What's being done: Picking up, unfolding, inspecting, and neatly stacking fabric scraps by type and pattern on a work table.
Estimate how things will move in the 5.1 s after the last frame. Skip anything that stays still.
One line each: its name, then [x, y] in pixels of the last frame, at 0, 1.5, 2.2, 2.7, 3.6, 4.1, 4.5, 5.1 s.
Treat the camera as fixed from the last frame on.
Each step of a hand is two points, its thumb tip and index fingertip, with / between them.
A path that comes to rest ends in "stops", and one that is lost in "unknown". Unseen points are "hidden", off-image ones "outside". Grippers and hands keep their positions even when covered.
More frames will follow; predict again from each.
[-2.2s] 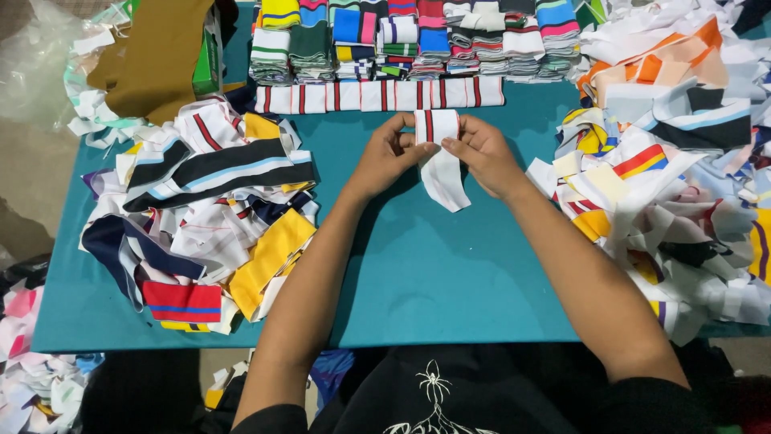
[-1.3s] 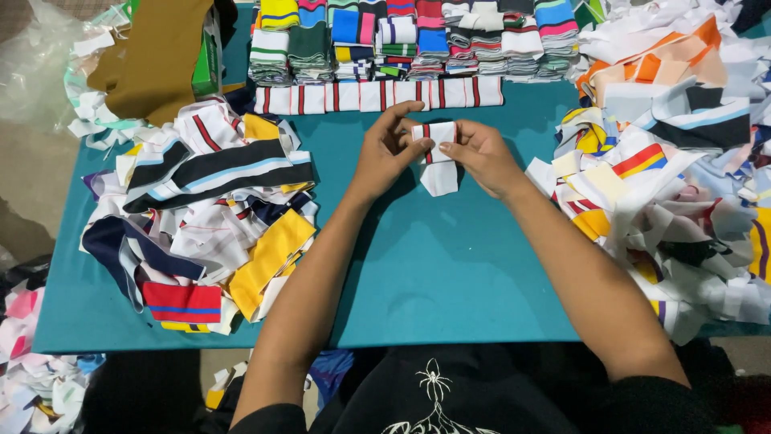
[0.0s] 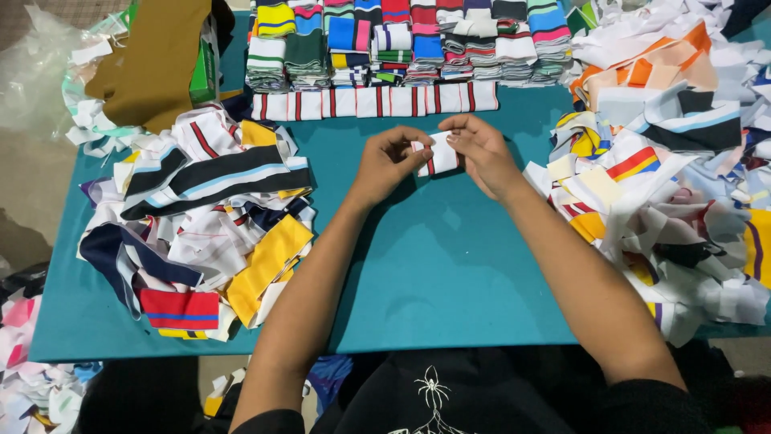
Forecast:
white fabric strip with red and black stripe: [436, 154] [516, 87] [511, 92] stops
right hand: [448, 136]/[442, 128] [521, 81]/[526, 78] [516, 84]/[519, 96] [519, 88]/[530, 92] [523, 84]/[522, 97] [573, 97]/[562, 90] [521, 113]/[536, 95] [501, 111]/[502, 87]

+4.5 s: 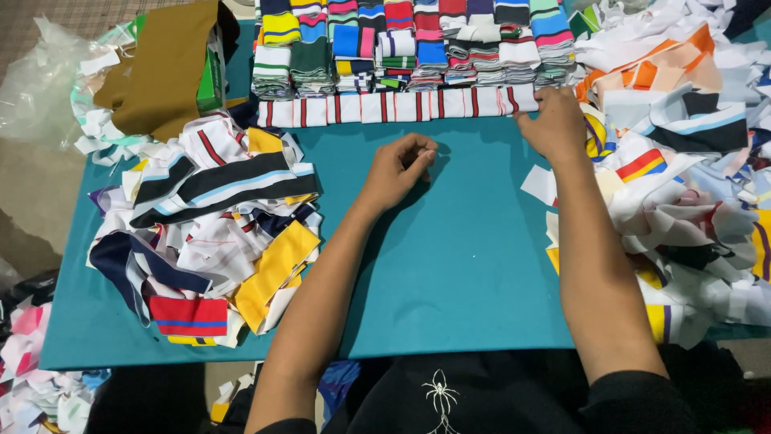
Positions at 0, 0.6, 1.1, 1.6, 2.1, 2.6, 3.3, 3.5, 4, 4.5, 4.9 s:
white fabric strip with red and black stripe: [211, 145] [211, 145] [211, 145] [211, 145] [211, 145] [218, 131] [270, 129] [346, 139] [445, 144] [511, 130] [478, 133]
long black fabric strip with light blue and white stripe: [227, 188] [227, 188] [227, 188] [227, 188] [227, 188] [227, 188] [227, 188] [227, 188] [227, 188] [215, 195] [230, 208]
left hand: [431, 154]/[437, 151] [434, 153]/[439, 151] [434, 154]/[438, 150] [440, 159]/[441, 157] [381, 143]/[373, 141] [201, 155]/[208, 142] [249, 127]/[245, 106] [348, 140]/[353, 123] [424, 175]/[422, 159] [284, 164]/[272, 157] [393, 154]/[385, 137]
right hand: [523, 116]/[538, 98] [503, 115]/[504, 91] [512, 109]/[505, 97] [466, 137]/[469, 134] [461, 142]/[463, 136] [460, 141]/[461, 134] [460, 142]/[462, 134] [433, 167]/[431, 134] [474, 119]/[470, 135] [545, 99]/[551, 98] [478, 100]/[467, 92]

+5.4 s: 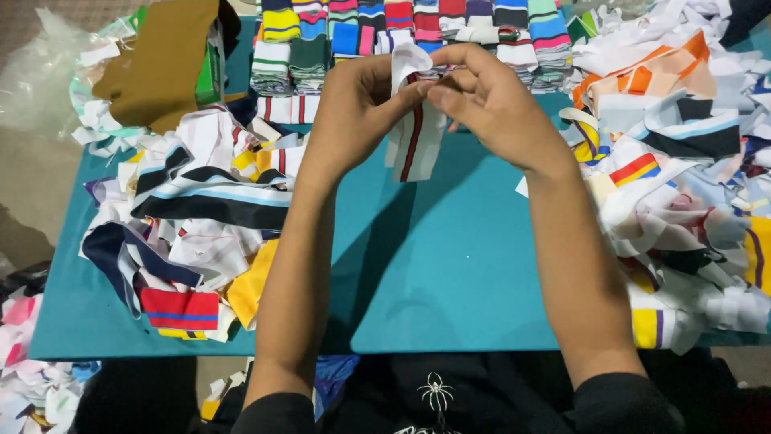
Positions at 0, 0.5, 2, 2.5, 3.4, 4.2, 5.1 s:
white fabric strip with red and black stripe: [414, 121] [428, 135] [442, 137] [437, 139] [435, 137] [433, 137] [434, 122]
left hand: [431, 81]/[425, 99] [433, 83]/[403, 107] [461, 113]/[451, 99] [459, 105]/[450, 96] [450, 94]/[441, 117] [446, 96]/[441, 110] [431, 78]/[433, 87]
right hand: [431, 93]/[426, 63] [457, 118]/[470, 131] [460, 89]/[501, 117] [460, 96]/[461, 112] [454, 96]/[454, 106] [453, 98]/[451, 105] [451, 93]/[438, 92]

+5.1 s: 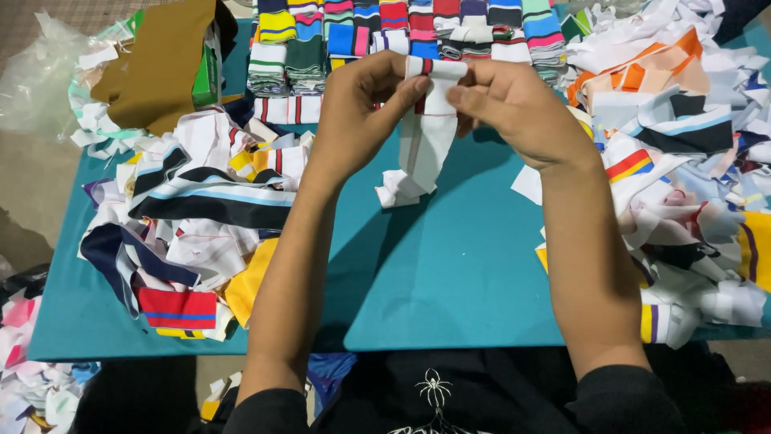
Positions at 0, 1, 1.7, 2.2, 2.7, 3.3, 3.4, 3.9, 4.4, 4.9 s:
white fabric strip with red and black stripe: [429, 123] [436, 127] [431, 135] [430, 134] [433, 122] [426, 108] [422, 109] [426, 104] [430, 112] [425, 108]
left hand: [426, 80]/[428, 89] [418, 112]/[429, 102] [440, 109]/[437, 109] [436, 98]/[430, 103] [439, 105]/[419, 115] [430, 103]/[433, 90] [425, 100]/[431, 82] [416, 112]/[430, 91] [431, 94]/[429, 95] [429, 86]/[430, 62]
right hand: [446, 94]/[434, 94] [460, 102]/[460, 103] [448, 93]/[450, 104] [443, 94]/[443, 99] [450, 81]/[444, 85] [440, 88]/[431, 81] [435, 104]/[426, 92] [444, 107]/[434, 86] [475, 74]/[456, 41] [440, 80]/[439, 82]

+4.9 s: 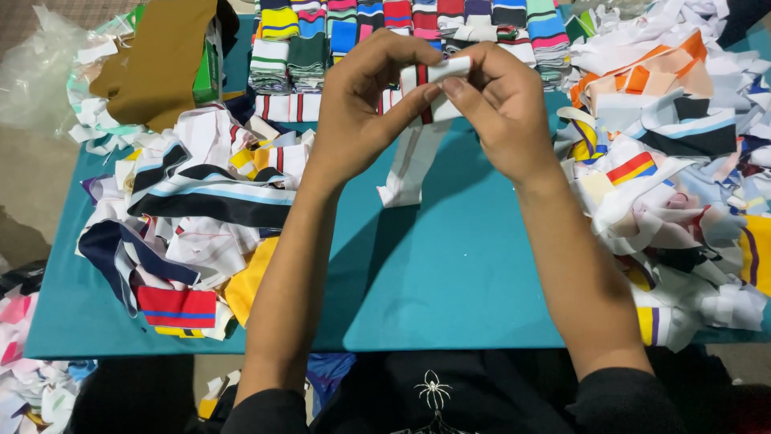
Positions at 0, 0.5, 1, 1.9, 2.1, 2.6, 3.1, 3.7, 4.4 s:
white fabric strip with red and black stripe: [431, 106] [434, 99] [438, 88] [435, 113] [432, 114] [433, 110] [431, 103] [431, 99] [431, 113]
left hand: [437, 84]/[438, 60] [431, 82]/[421, 93] [430, 92]/[429, 92] [439, 92]/[436, 49] [437, 83]/[435, 84] [435, 83]/[431, 90] [432, 106]/[433, 96] [421, 107]/[427, 104] [423, 103]/[425, 95]
right hand: [447, 78]/[446, 80] [446, 84]/[432, 62] [449, 92]/[437, 56] [451, 84]/[446, 76] [451, 87]/[444, 79] [442, 96]/[442, 94] [436, 102]/[421, 79] [444, 109]/[432, 84] [457, 90]/[446, 73]

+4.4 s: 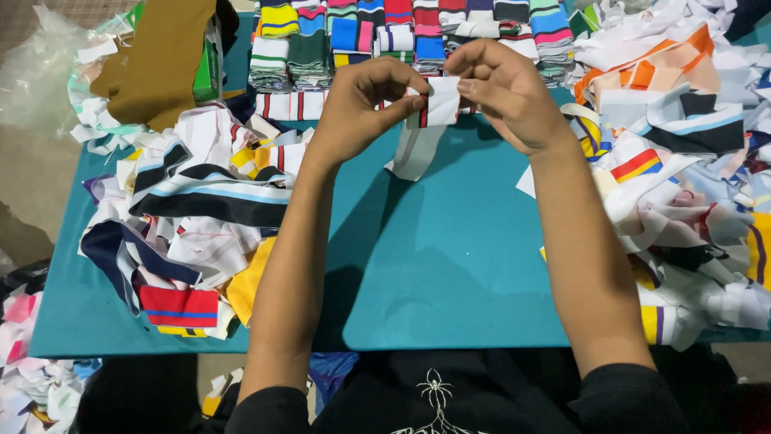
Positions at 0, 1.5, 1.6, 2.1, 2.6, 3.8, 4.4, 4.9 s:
white fabric strip with red and black stripe: [434, 108] [435, 91] [439, 96] [435, 104] [434, 95] [435, 110] [417, 108] [427, 98]
left hand: [426, 99]/[427, 91] [416, 107]/[425, 98] [416, 98]/[430, 91] [430, 96]/[429, 75] [436, 106]/[438, 102] [432, 97]/[427, 93] [414, 79]/[410, 89] [427, 107]/[412, 114]
right hand: [460, 85]/[450, 68] [450, 100]/[439, 76] [453, 94]/[447, 84] [451, 86]/[439, 69] [449, 86]/[439, 82] [455, 80]/[439, 75] [419, 116]/[407, 94] [425, 103]/[413, 88]

